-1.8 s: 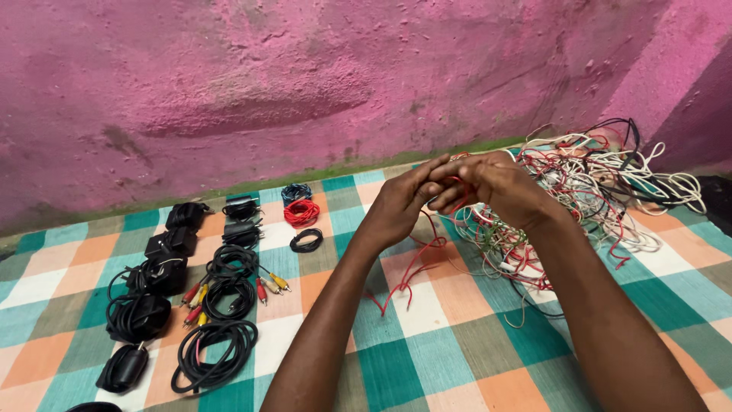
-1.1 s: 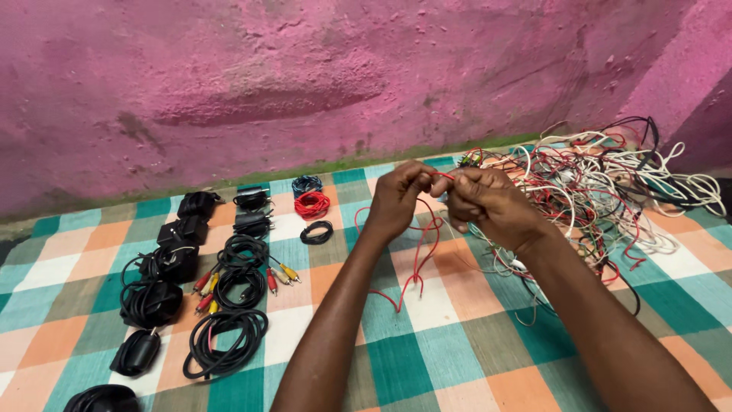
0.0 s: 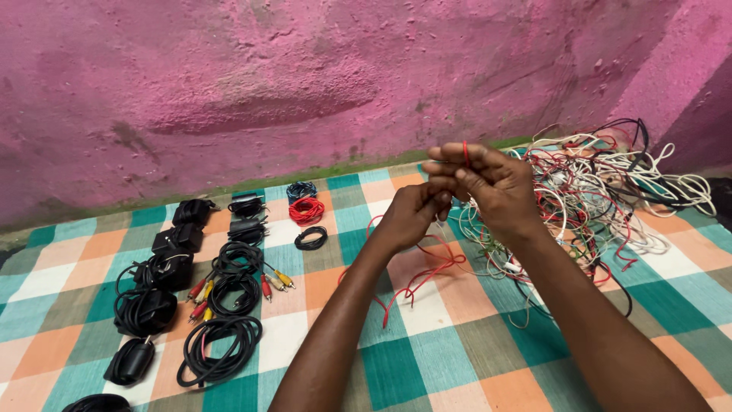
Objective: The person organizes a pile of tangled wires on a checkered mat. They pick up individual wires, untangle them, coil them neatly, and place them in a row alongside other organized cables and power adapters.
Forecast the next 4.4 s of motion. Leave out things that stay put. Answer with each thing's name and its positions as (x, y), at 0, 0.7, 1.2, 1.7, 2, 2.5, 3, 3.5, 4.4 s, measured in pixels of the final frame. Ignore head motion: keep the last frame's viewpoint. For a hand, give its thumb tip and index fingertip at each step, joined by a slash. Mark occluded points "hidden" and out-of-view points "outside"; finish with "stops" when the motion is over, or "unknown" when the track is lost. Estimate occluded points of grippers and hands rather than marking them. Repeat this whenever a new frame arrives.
thin red wire: (446, 223) (435, 218) (432, 214) (464, 176) (478, 163) (472, 165) (449, 183) (464, 162) (494, 136)
left hand: (449, 194)/(457, 200) (449, 171)/(444, 181) (449, 171)/(438, 179) (439, 181)/(448, 188) (459, 198)/(464, 211) (454, 180)/(451, 185) (436, 178)/(438, 175) (459, 194)/(449, 204) (457, 200)/(459, 207)
right hand: (458, 169)/(450, 148) (459, 191)/(442, 183) (456, 191)/(438, 192) (474, 171)/(459, 163) (477, 153)/(476, 133) (487, 167)/(475, 160) (466, 175)/(445, 183) (472, 171)/(453, 159) (502, 138)/(485, 125)

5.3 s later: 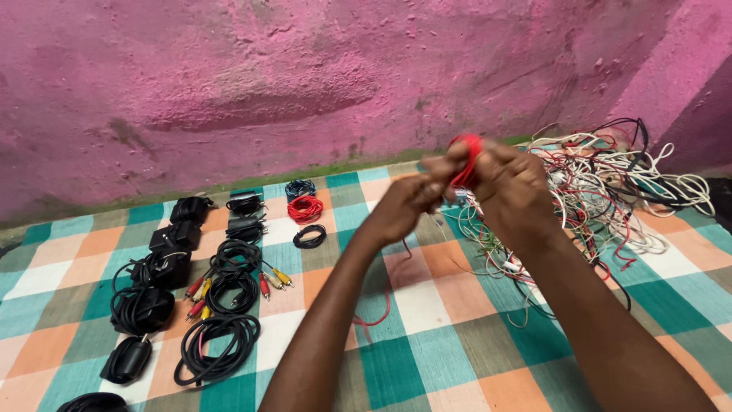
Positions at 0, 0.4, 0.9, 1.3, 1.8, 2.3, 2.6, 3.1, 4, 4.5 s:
thin red wire: (467, 160) (449, 167) (474, 151) (443, 175) (469, 156) (437, 176) (432, 191) (425, 189) (434, 191) (429, 200)
left hand: (443, 182)/(452, 193) (438, 178)/(430, 185) (447, 186)/(452, 195) (434, 167)/(428, 167) (446, 194)/(456, 203) (428, 180)/(418, 183) (430, 165)/(426, 165) (417, 183)/(418, 184) (422, 195)/(426, 180) (418, 206)/(421, 192)
right hand: (483, 155)/(456, 152) (452, 179)/(438, 171) (492, 148)/(466, 142) (447, 184)/(433, 180) (477, 151)/(456, 143) (438, 189)/(435, 188) (443, 192)/(430, 206) (427, 214)/(420, 209) (423, 219)/(421, 209) (421, 229)/(419, 219)

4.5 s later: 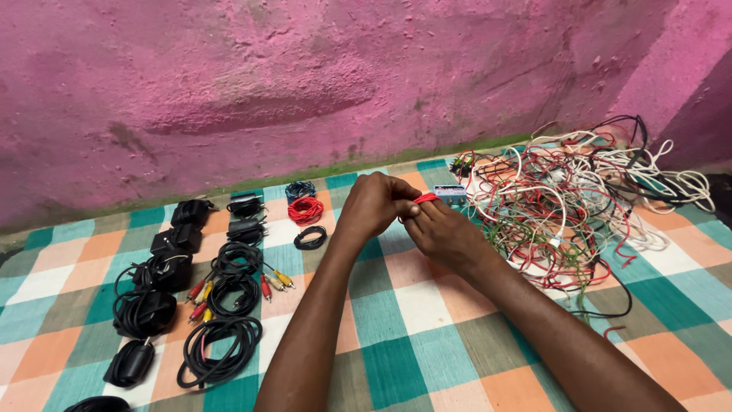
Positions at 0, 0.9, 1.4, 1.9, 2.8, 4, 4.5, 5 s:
thin red wire: (426, 200) (404, 211) (414, 221) (416, 223) (405, 242) (427, 237) (412, 227) (408, 227)
left hand: (414, 206)/(418, 192) (402, 201)/(402, 198) (407, 211)/(408, 208) (408, 215)/(407, 209) (402, 227)/(403, 224) (421, 236)/(421, 215) (411, 225)/(408, 213) (403, 222)/(401, 222)
right hand: (418, 229)/(416, 219) (406, 219)/(412, 208) (416, 221)/(416, 193) (411, 222)/(414, 210) (414, 243)/(402, 237) (426, 208)/(426, 212) (420, 221)/(416, 194) (418, 231)/(408, 220)

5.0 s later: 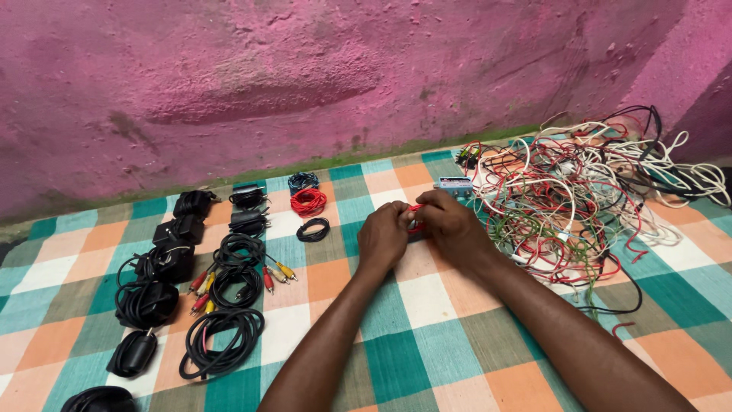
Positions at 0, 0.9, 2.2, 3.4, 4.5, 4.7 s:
thin red wire: (414, 219) (421, 223) (426, 228) (413, 203) stops
left hand: (410, 213)/(407, 213) (419, 219)/(417, 213) (433, 231)/(426, 202) (409, 200)/(404, 194) (415, 204)/(408, 189) (410, 200)/(405, 189)
right hand: (424, 222)/(415, 212) (427, 212)/(428, 210) (430, 205)/(428, 192) (416, 209)/(418, 194) (419, 208)/(414, 193) (415, 209)/(411, 193)

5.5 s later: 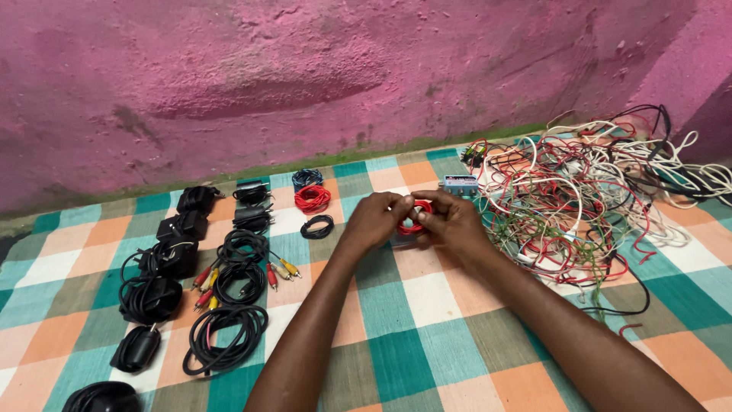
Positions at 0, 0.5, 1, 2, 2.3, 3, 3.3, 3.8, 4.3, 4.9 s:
thin red wire: (414, 216) (396, 220) (325, 250) (319, 253) stops
thin beige wire: (463, 265) (463, 265) (463, 265) (462, 242) (462, 236) (372, 174) (384, 149) (477, 157) (304, 133) (476, 237)
tangled pile of wires: (582, 193) (582, 193) (582, 193) (582, 193) (582, 193) (582, 193) (582, 193) (582, 193) (582, 193) (597, 198)
left hand: (412, 198)/(409, 215) (391, 223)/(390, 208) (321, 245)/(316, 234) (395, 243)/(397, 231) (453, 240)/(454, 235) (273, 132)/(284, 141) (322, 132)/(332, 138) (471, 227)/(473, 223) (319, 129)/(326, 137) (455, 213)/(434, 198)
right hand: (421, 214)/(413, 199) (411, 216)/(401, 205) (351, 249)/(343, 237) (425, 210)/(420, 201) (477, 196)/(469, 187) (467, 212)/(465, 222) (466, 231)/(463, 239) (475, 180)/(465, 182) (496, 193)/(489, 197) (492, 175)/(496, 169)

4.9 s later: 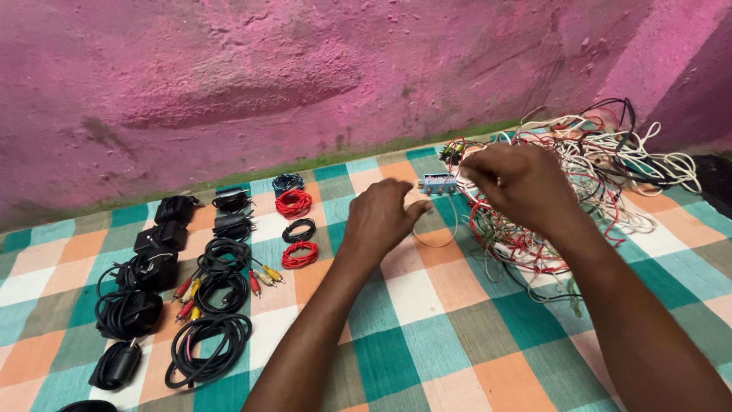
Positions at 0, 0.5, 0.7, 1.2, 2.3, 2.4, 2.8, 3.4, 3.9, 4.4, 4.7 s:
thin beige wire: (440, 229) (391, 217) (384, 219) (363, 200) (417, 206) (416, 206) (426, 197) (420, 197) (411, 206) (417, 200) (410, 209)
left hand: (431, 210)/(411, 196) (369, 164)/(373, 167) (357, 170)/(359, 172) (448, 197)/(454, 172) (415, 190)/(421, 178) (415, 179)/(424, 165) (439, 202)/(442, 182) (419, 205)/(435, 202) (406, 202)/(419, 193) (415, 196)/(433, 185) (401, 197)/(415, 186)
right hand: (463, 171)/(466, 164) (494, 184)/(504, 193) (516, 163)/(516, 170) (454, 192)/(453, 184) (447, 173)/(454, 188) (439, 196)/(436, 193) (444, 187)/(458, 177) (422, 208)/(420, 200) (426, 206)/(427, 204) (421, 219)/(413, 223) (421, 214)/(421, 209)

